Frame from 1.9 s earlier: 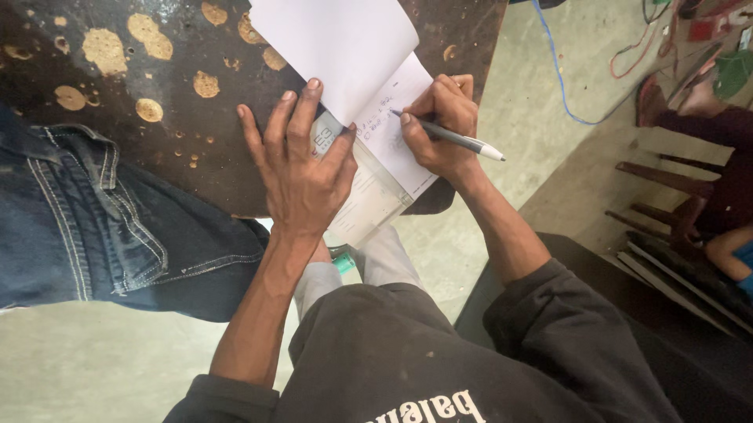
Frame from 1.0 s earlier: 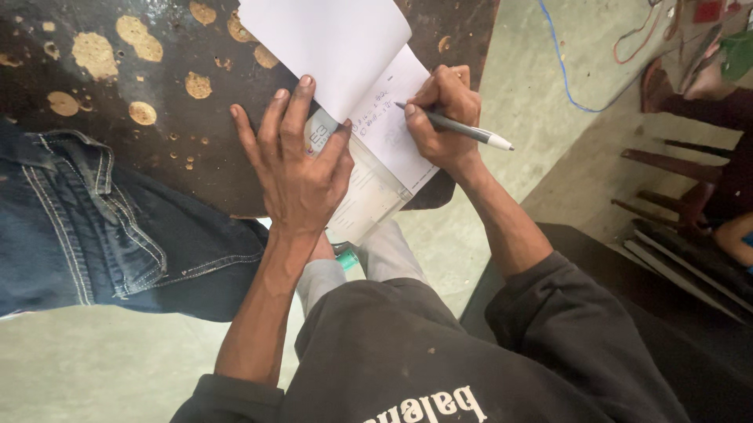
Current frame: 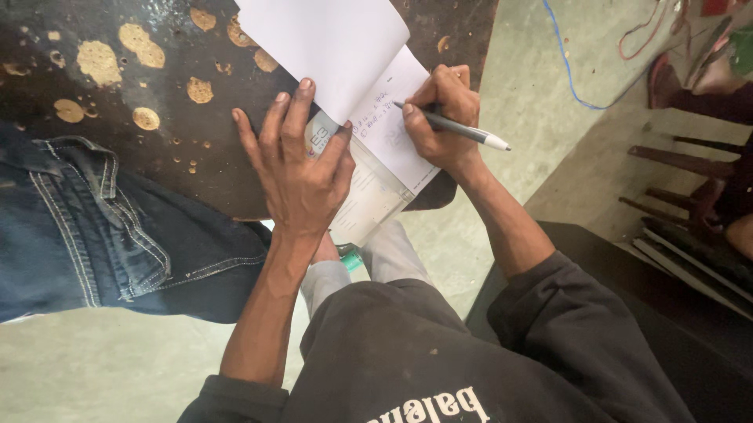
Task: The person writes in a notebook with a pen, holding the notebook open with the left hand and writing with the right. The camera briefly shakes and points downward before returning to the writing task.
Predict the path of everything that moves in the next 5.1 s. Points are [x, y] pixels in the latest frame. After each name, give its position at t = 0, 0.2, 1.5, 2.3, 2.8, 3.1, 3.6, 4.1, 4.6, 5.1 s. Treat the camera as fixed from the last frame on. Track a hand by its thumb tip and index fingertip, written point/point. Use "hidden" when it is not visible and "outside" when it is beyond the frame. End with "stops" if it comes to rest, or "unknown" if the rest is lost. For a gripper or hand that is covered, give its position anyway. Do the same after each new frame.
black and white pen: [454, 127] [448, 140] [638, 52] [551, 35] [402, 107] [400, 110] [373, 114] [317, 116] [272, 119] [283, 160]
left hand: [344, 146]/[351, 141] [341, 150]/[347, 147] [472, 87]/[480, 72] [368, 96]/[367, 61] [289, 97]/[283, 73] [289, 95]/[284, 79] [266, 100]/[267, 92] [204, 109]/[203, 95] [161, 107]/[155, 93] [171, 142]/[166, 130]
right hand: [413, 105]/[424, 109] [408, 110]/[419, 114] [566, 22]/[579, 24] [468, 19]/[479, 15] [342, 91]/[350, 81] [344, 98]/[355, 91] [319, 106]/[328, 97] [262, 107]/[267, 98] [217, 109]/[221, 103] [230, 141]/[234, 136]

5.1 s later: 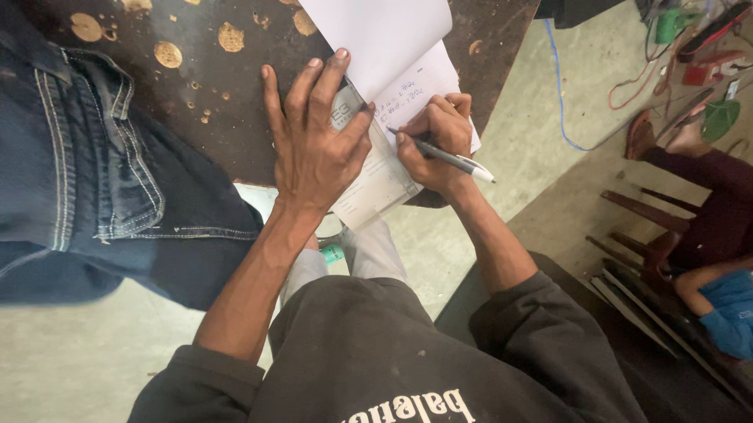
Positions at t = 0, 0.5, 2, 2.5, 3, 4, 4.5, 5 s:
black and white pen: [445, 156] [431, 153] [366, 196] [362, 208] [417, 178] [541, 88] [527, 67] [520, 45]
left hand: [362, 124]/[368, 116] [339, 128]/[343, 123] [270, 170]/[276, 168] [269, 178]/[271, 177] [317, 156]/[326, 148] [441, 61]/[452, 57] [418, 39]/[428, 34] [411, 17]/[419, 14]
right hand: [404, 133]/[412, 131] [391, 132]/[404, 131] [325, 175]/[337, 176] [325, 184]/[334, 184] [376, 154]/[387, 152] [500, 66]/[513, 64] [483, 40]/[495, 42] [477, 20]/[488, 19]

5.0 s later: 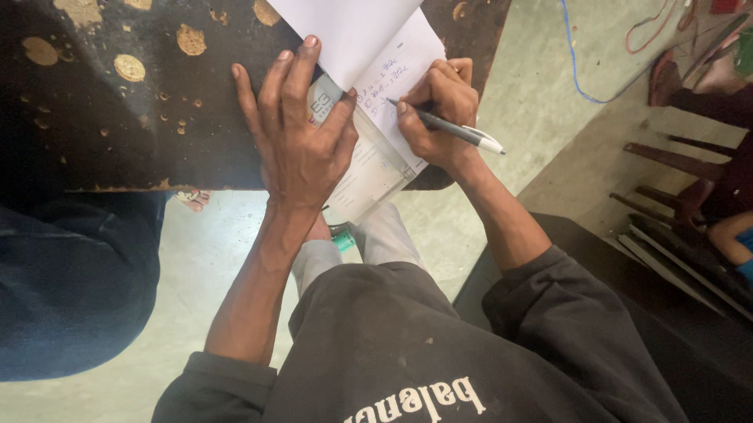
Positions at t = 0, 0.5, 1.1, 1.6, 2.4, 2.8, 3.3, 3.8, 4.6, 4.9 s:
black and white pen: [448, 127] [445, 119] [444, 96] [427, 93] [432, 95] [450, 98] [434, 106] [419, 119] [405, 125] [404, 127]
left hand: [346, 114]/[353, 111] [341, 106]/[349, 103] [336, 86]/[344, 81] [316, 80]/[323, 76] [322, 82]/[326, 83] [334, 90]/[340, 86] [323, 97]/[327, 97] [309, 111]/[314, 109] [298, 119]/[302, 117] [297, 119]/[301, 118]
right hand: [406, 109]/[416, 108] [402, 97]/[417, 97] [400, 74]/[414, 73] [379, 73]/[390, 71] [391, 71]/[401, 72] [402, 78]/[415, 76] [388, 85]/[403, 86] [374, 96]/[387, 99] [361, 100]/[373, 105] [361, 106]/[373, 107]

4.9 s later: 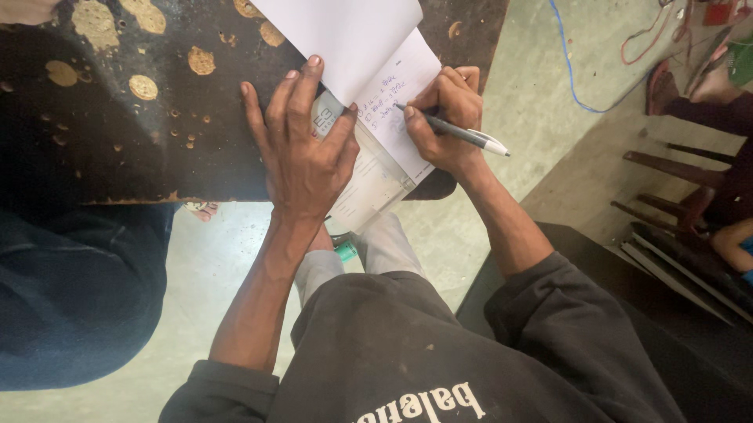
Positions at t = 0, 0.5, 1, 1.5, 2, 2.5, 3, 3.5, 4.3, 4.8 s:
black and white pen: [454, 130] [465, 117] [446, 132] [429, 147] [388, 183] [373, 198] [367, 196] [383, 178] [377, 173] [379, 172]
left hand: [351, 126]/[356, 124] [350, 121]/[356, 116] [333, 133]/[338, 131] [318, 146]/[324, 146] [279, 181]/[285, 180] [266, 193]/[272, 195] [257, 192]/[261, 194] [261, 182]/[267, 182] [258, 177]/[263, 175] [251, 179]/[258, 177]
right hand: [413, 111]/[424, 112] [419, 101]/[432, 103] [404, 113]/[414, 115] [385, 132]/[395, 131] [348, 164]/[360, 165] [332, 181]/[342, 183] [326, 174]/[338, 178] [336, 158]/[349, 160] [335, 153]/[347, 156] [336, 150]/[348, 154]

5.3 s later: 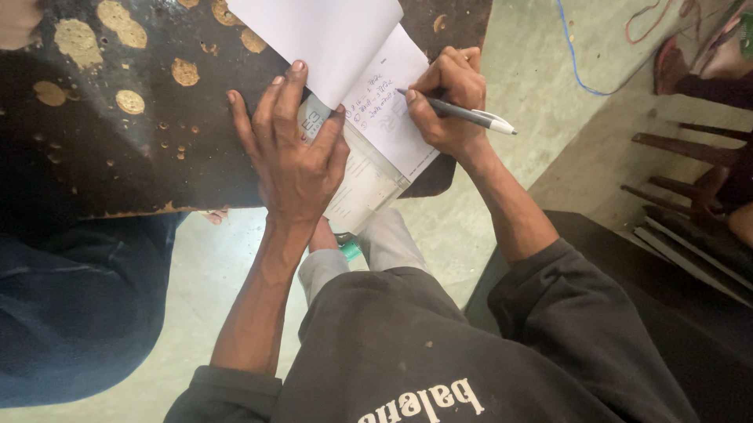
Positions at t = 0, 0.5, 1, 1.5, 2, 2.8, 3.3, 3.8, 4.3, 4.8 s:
black and white pen: [458, 112] [452, 107] [443, 103] [441, 100] [440, 89] [445, 78] [448, 75] [457, 75] [472, 76] [459, 123]
left hand: [339, 127]/[344, 125] [330, 124]/[337, 117] [323, 120]/[329, 111] [316, 116]/[321, 109] [313, 108]/[318, 100] [316, 96]/[319, 89] [318, 94]/[322, 88] [318, 96]/[322, 88] [325, 95]/[330, 93] [356, 108]/[356, 100]
right hand: [415, 94]/[426, 96] [409, 87]/[421, 91] [399, 87]/[410, 89] [398, 76]/[411, 82] [398, 63]/[411, 69] [401, 53]/[414, 59] [406, 48]/[417, 56] [415, 45]/[424, 51] [426, 45]/[439, 53] [414, 107]/[426, 101]

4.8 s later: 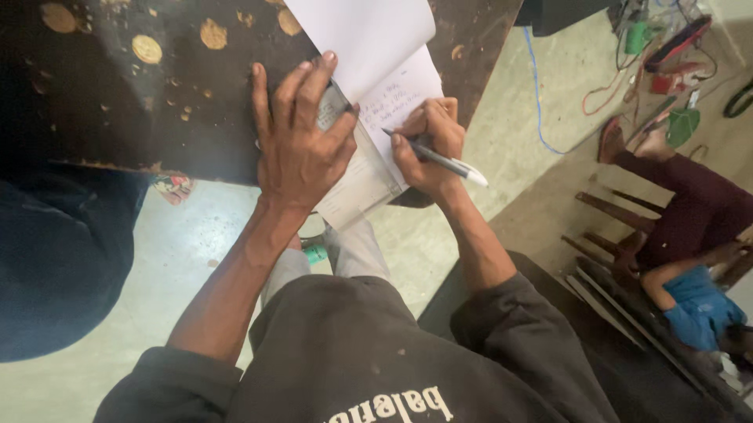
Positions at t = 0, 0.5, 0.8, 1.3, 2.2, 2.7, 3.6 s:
black and white pen: [438, 159] [453, 165] [456, 166] [462, 164] [472, 168] stops
left hand: [346, 125]/[348, 119] [368, 125]/[371, 122] [372, 130]/[377, 124] [379, 126]/[381, 128] [380, 136]/[385, 133] [390, 133]/[394, 126] [392, 138]/[397, 126]
right hand: [400, 136]/[412, 133] [412, 145]/[422, 142] [416, 147]/[426, 145] [424, 147]/[432, 144] [432, 148]/[442, 149] [436, 146]/[445, 145] [438, 147]/[451, 147]

